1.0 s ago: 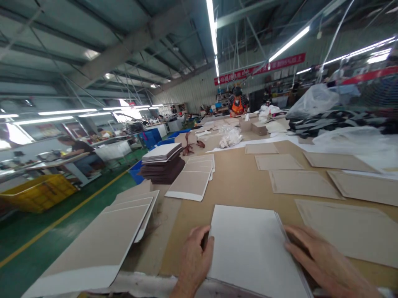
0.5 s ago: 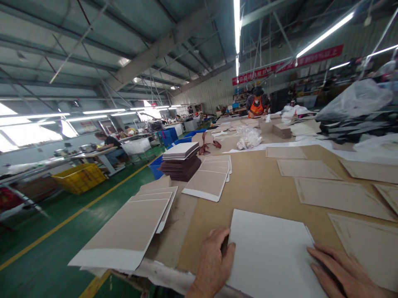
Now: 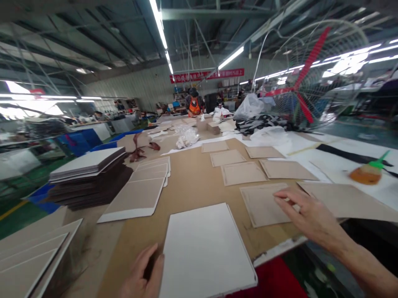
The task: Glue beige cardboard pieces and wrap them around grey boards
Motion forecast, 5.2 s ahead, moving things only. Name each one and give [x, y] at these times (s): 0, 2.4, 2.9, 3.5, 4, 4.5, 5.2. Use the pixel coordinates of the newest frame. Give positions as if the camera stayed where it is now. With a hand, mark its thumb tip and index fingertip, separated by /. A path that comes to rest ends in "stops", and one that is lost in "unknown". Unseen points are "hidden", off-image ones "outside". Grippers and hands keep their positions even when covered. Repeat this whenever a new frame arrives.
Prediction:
beige cardboard sheet: [269, 204] hidden hidden [218, 296] [203, 251] [199, 239] [198, 231]

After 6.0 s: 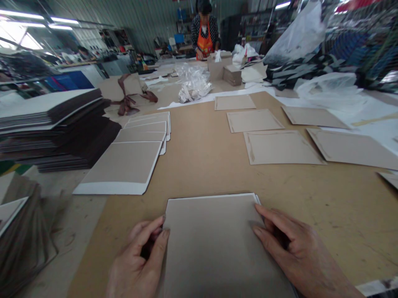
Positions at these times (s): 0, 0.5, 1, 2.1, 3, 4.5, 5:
beige cardboard sheet: [218, 251] [215, 252] [217, 260] [238, 292] [102, 223] [89, 198] [89, 198]
light grey board: [218, 257] [218, 257] [218, 257] [233, 274] [126, 219] [80, 213] [80, 213]
left hand: [166, 232]/[165, 223] [164, 233]/[167, 222] [165, 233]/[169, 223] [201, 273]/[190, 235] outside/[44, 289] unknown
right hand: [258, 225]/[251, 209] [257, 231]/[256, 211] [256, 226]/[254, 211] [252, 205]/[250, 202] [175, 148]/[180, 143] [270, 161]/[271, 154] [269, 159]/[268, 152]

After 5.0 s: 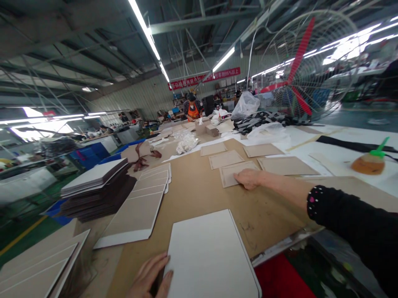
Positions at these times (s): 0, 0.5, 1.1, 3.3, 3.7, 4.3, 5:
beige cardboard sheet: [239, 173] [246, 191] [245, 192] hidden [276, 228] [224, 244] [219, 295]
light grey board: [208, 257] [208, 257] [209, 256] [190, 238] [206, 258] [200, 235] [200, 235]
right hand: [236, 183]/[235, 178] [253, 209]/[242, 193] [252, 208]/[250, 200] unknown

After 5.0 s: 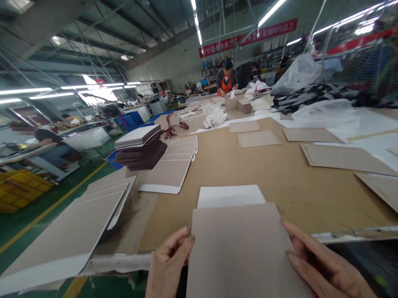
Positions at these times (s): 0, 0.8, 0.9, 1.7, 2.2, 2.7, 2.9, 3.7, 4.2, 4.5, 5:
beige cardboard sheet: [241, 252] [229, 206] [230, 207] [231, 206] [231, 207] [231, 207] [231, 206] [235, 212] [234, 213] [234, 214] [191, 191]
light grey board: [231, 198] [231, 198] [231, 198] [231, 198] [231, 198] [231, 198] [231, 198] [236, 221] [235, 222] [235, 223] [195, 200]
left hand: [194, 236]/[190, 226] [199, 201]/[203, 199] [200, 201]/[203, 200] [202, 203]/[203, 200] [202, 203]/[202, 201] [204, 202]/[202, 201] [201, 203]/[205, 194] [229, 240]/[226, 217] [226, 238]/[225, 216] [227, 242]/[226, 218] [167, 229]/[159, 209]
right hand: [294, 257]/[283, 224] [261, 207]/[262, 201] [261, 209]/[262, 202] [260, 204]/[258, 197] [259, 205]/[257, 198] [261, 206]/[258, 199] [260, 209]/[252, 201] [255, 189]/[253, 188] [256, 189]/[255, 191] [255, 189]/[259, 188] [224, 159]/[230, 159]

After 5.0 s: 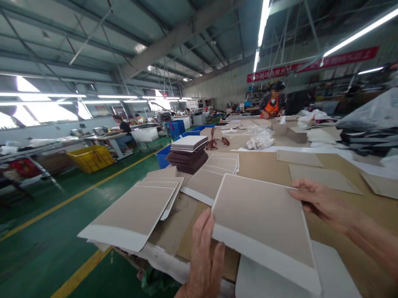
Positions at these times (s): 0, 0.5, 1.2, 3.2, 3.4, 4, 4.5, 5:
beige cardboard sheet: [261, 215] [210, 193] [211, 189] stops
beige cardboard sheet: [323, 178] [323, 178] [323, 178] [365, 229] [366, 230] [376, 231] [370, 229] [378, 231]
light grey board: [261, 227] [208, 198] [209, 193] stops
left hand: [217, 244]/[212, 218] [212, 234]/[205, 213] [221, 225]/[221, 211] [279, 223]/[281, 219] [295, 214]/[298, 218] [310, 208]/[300, 206] [314, 207]/[304, 206] [328, 203]/[323, 209]
right hand: [286, 190]/[291, 191] [229, 180]/[231, 180] [286, 205]/[285, 209] [363, 255]/[352, 235] [365, 256]/[351, 236] [374, 254]/[363, 243] [376, 256]/[367, 249] [359, 249]/[355, 243]

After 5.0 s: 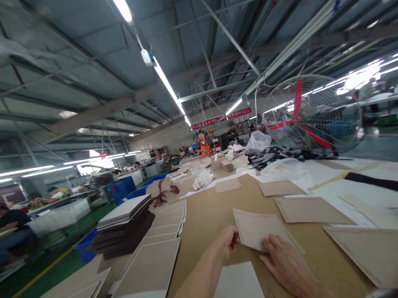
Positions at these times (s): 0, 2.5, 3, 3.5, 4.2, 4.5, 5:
beige cardboard sheet: [264, 231] [272, 270] hidden hidden outside outside [226, 293]
light grey board: [236, 283] [236, 283] outside stops
left hand: [240, 224]/[240, 230] outside/[177, 281] outside outside outside outside outside
right hand: [265, 253]/[263, 249] [311, 274]/[320, 287] unknown

